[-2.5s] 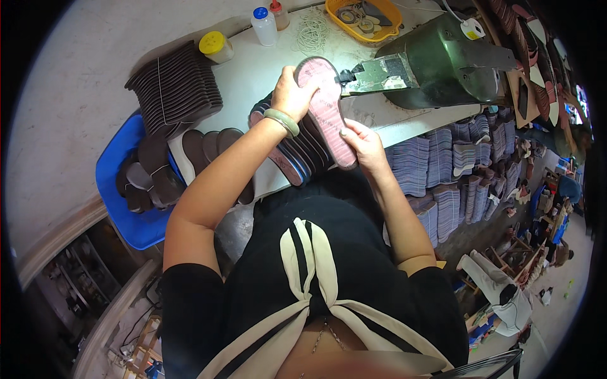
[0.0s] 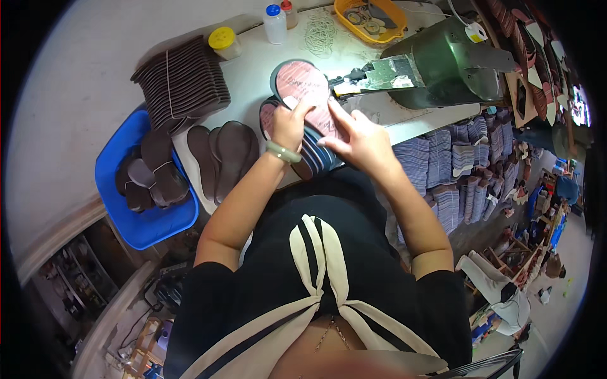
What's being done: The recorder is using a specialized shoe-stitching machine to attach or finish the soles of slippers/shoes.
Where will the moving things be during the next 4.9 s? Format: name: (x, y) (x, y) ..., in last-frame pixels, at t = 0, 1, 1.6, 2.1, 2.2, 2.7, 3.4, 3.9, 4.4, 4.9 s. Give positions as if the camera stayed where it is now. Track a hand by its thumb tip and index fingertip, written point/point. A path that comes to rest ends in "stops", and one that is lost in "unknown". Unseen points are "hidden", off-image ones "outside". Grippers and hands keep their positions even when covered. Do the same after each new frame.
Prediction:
brown sole with pink backing marked 38: (308, 99) (314, 95) (336, 87) (320, 69) (313, 66) (296, 103) (344, 133) (339, 105) (325, 85) (316, 89)
left hand: (314, 102)/(318, 97) (315, 101)/(318, 95) (325, 75)/(323, 79) (333, 85)/(339, 64) (332, 83)/(337, 71) (327, 87)/(332, 80) (336, 88)/(327, 78) (323, 60)/(308, 52) (308, 40)/(294, 27) (323, 87)/(334, 76)
right hand: (325, 143)/(334, 103) (334, 110)/(336, 96) (374, 113)/(365, 111) (341, 102)/(328, 112) (339, 98)/(326, 108) (346, 94)/(340, 110) (354, 155)/(344, 155) (344, 143)/(333, 140) (337, 112)/(329, 117) (339, 100)/(332, 113)

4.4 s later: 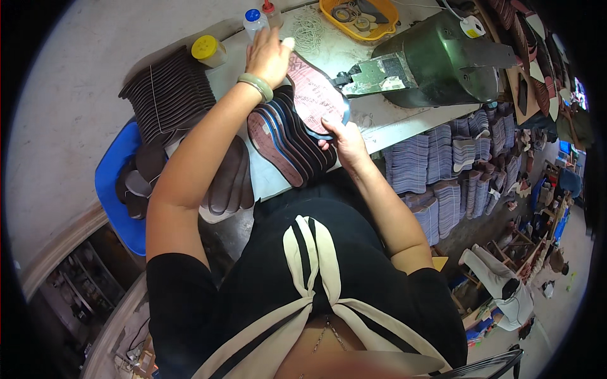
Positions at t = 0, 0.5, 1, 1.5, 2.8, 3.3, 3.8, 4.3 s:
brown sole with pink backing marked 38: (311, 90) (301, 93) (286, 110) (307, 125) (308, 100) (217, 170) (228, 171) (228, 171)
brown sole with pink backing: (272, 152) (272, 152) (272, 152) (272, 152) (272, 152) (264, 147) (276, 147) (283, 145)
left hand: (291, 43)/(277, 30) (309, 92)/(321, 80) (302, 93)/(303, 78) (313, 98)/(304, 79) (297, 66)/(278, 59) (219, 153)/(206, 143) (273, 157)/(269, 148) (262, 149)/(270, 143)
right hand: (325, 119)/(317, 123) (326, 106)/(320, 119) (329, 96)/(325, 114) (340, 111)/(330, 115) (322, 116)/(320, 108) (276, 166)/(272, 156) (294, 145)/(293, 133) (305, 144)/(302, 133)

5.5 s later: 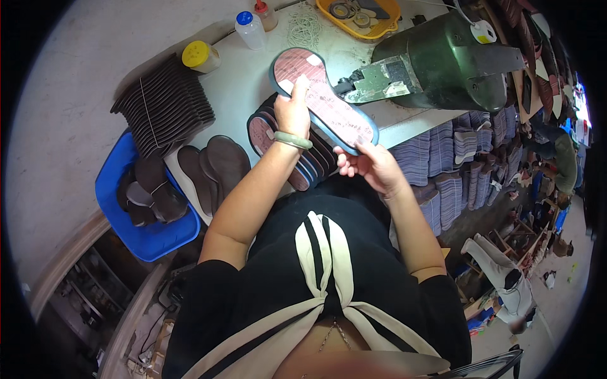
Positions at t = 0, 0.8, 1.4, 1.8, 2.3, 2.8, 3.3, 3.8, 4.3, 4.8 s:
brown sole with pink backing: (321, 99) (281, 104) (301, 153) (340, 150) (326, 113) (309, 98) (299, 103) (293, 120) (306, 139) (325, 129)
left hand: (300, 79)/(306, 81) (315, 94)/(319, 86) (315, 101)/(314, 85) (322, 99)/(306, 87) (305, 65)/(285, 53) (275, 52)/(252, 44) (306, 96)/(320, 78) (304, 102)/(302, 82) (311, 107)/(300, 88) (312, 96)/(292, 87)
right hand: (360, 134)/(343, 140) (329, 105)/(322, 123) (333, 103)/(330, 120) (348, 188)/(333, 178) (330, 163)/(314, 165) (324, 134)/(309, 140) (328, 111)/(319, 127) (329, 102)/(326, 122) (337, 104)/(329, 116) (340, 146)/(330, 137)

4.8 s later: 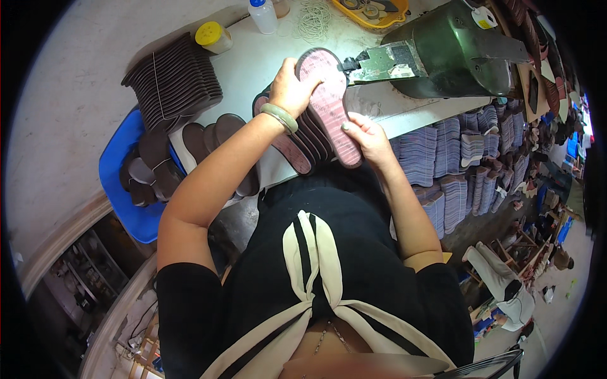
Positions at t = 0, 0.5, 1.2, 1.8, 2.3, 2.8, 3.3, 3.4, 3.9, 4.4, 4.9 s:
brown sole with pink backing: (330, 106) (337, 90) (224, 145) (205, 156) stops
brown sole with pink backing: (291, 153) (291, 153) (291, 153) (277, 132) (290, 124) (311, 85) (324, 69) (321, 70) (290, 70) (288, 117) (339, 129)
left hand: (319, 77)/(301, 68) (320, 57)/(296, 55) (224, 131)/(212, 121) (282, 143)/(274, 135) (295, 131)/(299, 128) (311, 79)/(314, 77) (310, 48)/(290, 39) (325, 60)/(306, 29) (320, 70)/(324, 64) (317, 81)/(333, 62) (329, 85)/(315, 69)
right hand: (345, 125)/(335, 117) (360, 107)/(354, 100) (257, 173)/(248, 154) (296, 139)/(299, 122) (312, 132)/(312, 120) (329, 117)/(337, 81) (351, 108)/(335, 119) (346, 102)/(330, 112) (334, 84)/(322, 99) (340, 81)/(336, 98) (358, 131)/(349, 129)

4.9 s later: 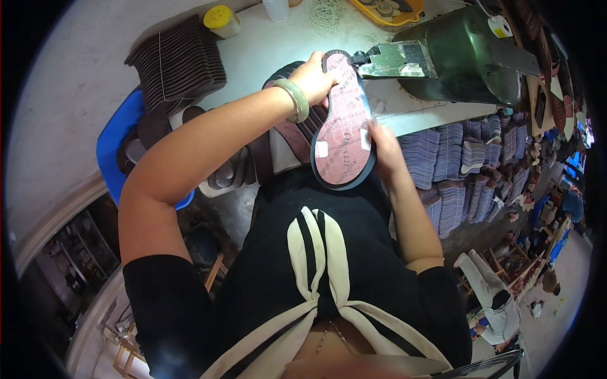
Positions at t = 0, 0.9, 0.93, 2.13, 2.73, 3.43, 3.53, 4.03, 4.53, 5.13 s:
brown sole with pink backing: (344, 123) (326, 74) (327, 74) (296, 94) (328, 104) (344, 84) (343, 80) (228, 95) (219, 119) (219, 119)
brown sole with pink backing: (295, 140) (295, 140) (295, 140) (295, 140) (295, 140) (295, 140) (295, 140) (295, 140) (279, 120) (289, 117)
left hand: (337, 78)/(324, 61) (311, 30)/(290, 22) (307, 29)/(288, 22) (315, 69)/(319, 52) (328, 74)/(314, 58) (332, 53)/(302, 47) (331, 48)/(301, 45) (213, 59)/(207, 49) (288, 128)/(284, 126) (275, 119)/(279, 112)
right hand: (363, 127)/(354, 124) (340, 109)/(330, 116) (339, 107)/(329, 115) (348, 72)/(342, 88) (329, 124)/(324, 113) (368, 107)/(359, 97) (368, 102)/(361, 94) (263, 137)/(267, 119) (296, 127)/(304, 113) (315, 120)/(310, 116)

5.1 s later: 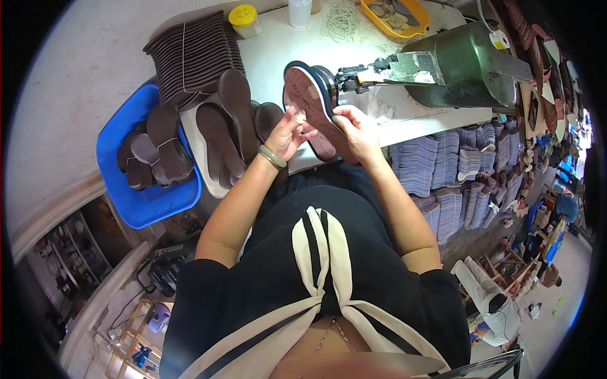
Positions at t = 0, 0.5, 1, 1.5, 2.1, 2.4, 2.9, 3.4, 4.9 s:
brown sole with pink backing: (319, 112) (330, 100) (354, 77) (357, 64) (325, 62) (316, 85) (335, 119) (368, 109) (341, 76)
left hand: (297, 117)/(301, 111) (334, 111)/(338, 110) (349, 69)/(350, 71) (344, 40)/(318, 28) (354, 69)/(361, 65) (352, 73)/(361, 65) (351, 78)/(347, 62) (357, 67)/(340, 58) (346, 74)/(355, 62)
right hand: (336, 119)/(331, 116) (343, 116)/(348, 102) (368, 107)/(375, 78) (374, 102)/(362, 110) (365, 80)/(357, 92) (369, 79)/(363, 92) (370, 83)/(364, 97) (368, 152)/(354, 146) (362, 87)/(356, 97)

